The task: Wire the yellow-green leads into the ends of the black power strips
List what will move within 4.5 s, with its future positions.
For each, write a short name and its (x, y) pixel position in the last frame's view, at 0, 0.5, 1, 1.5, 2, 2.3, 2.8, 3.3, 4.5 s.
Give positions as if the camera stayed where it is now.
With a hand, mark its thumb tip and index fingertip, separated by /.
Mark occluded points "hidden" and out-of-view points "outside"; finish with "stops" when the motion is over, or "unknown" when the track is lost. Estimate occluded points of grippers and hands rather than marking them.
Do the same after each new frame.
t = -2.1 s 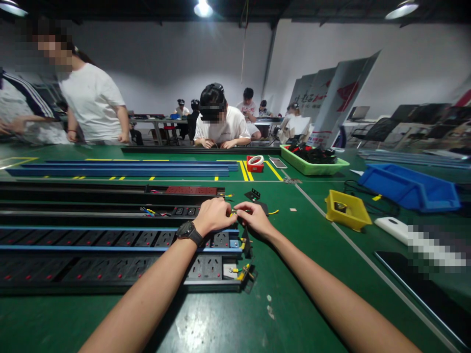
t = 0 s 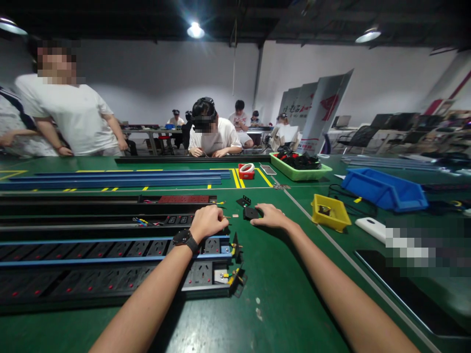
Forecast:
black plastic end cap: (252, 213) (242, 212) (236, 216) (231, 220) (229, 221) (227, 223) stops
left hand: (223, 220)/(221, 223) (224, 219)/(220, 223) (225, 219)/(221, 223) (225, 214)/(221, 222) (226, 211)/(220, 221) (224, 210)/(220, 220) (221, 212)/(220, 221) stops
right hand: (252, 222)/(253, 211) (244, 222)/(242, 205) (229, 228)/(229, 211) (230, 227)/(228, 211) (227, 223)/(229, 214) (228, 223)/(231, 217) (229, 221)/(229, 221) stops

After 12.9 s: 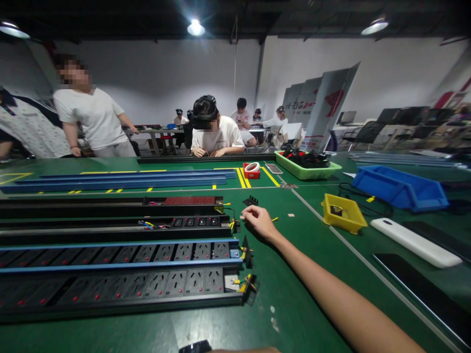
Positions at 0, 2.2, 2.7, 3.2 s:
right hand: (243, 213)/(242, 216) (261, 214)/(259, 215) stops

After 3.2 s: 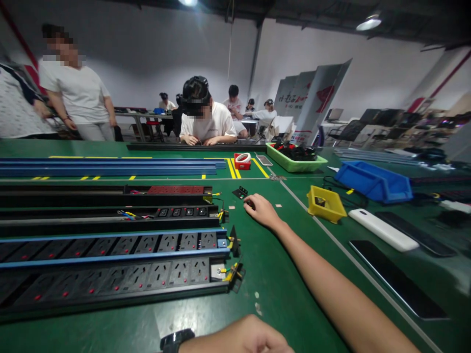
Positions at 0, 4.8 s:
black plastic end cap: (240, 192) (225, 192)
right hand: (247, 205)/(246, 204) (221, 193)/(221, 189)

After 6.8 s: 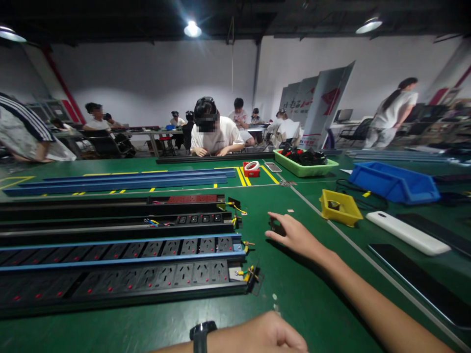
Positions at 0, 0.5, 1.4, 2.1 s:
black plastic end cap: (254, 279) (254, 279) (289, 236) (291, 239)
right hand: (267, 233)/(265, 216) (260, 250)/(255, 250) (293, 235)/(293, 233) (257, 269)/(243, 249)

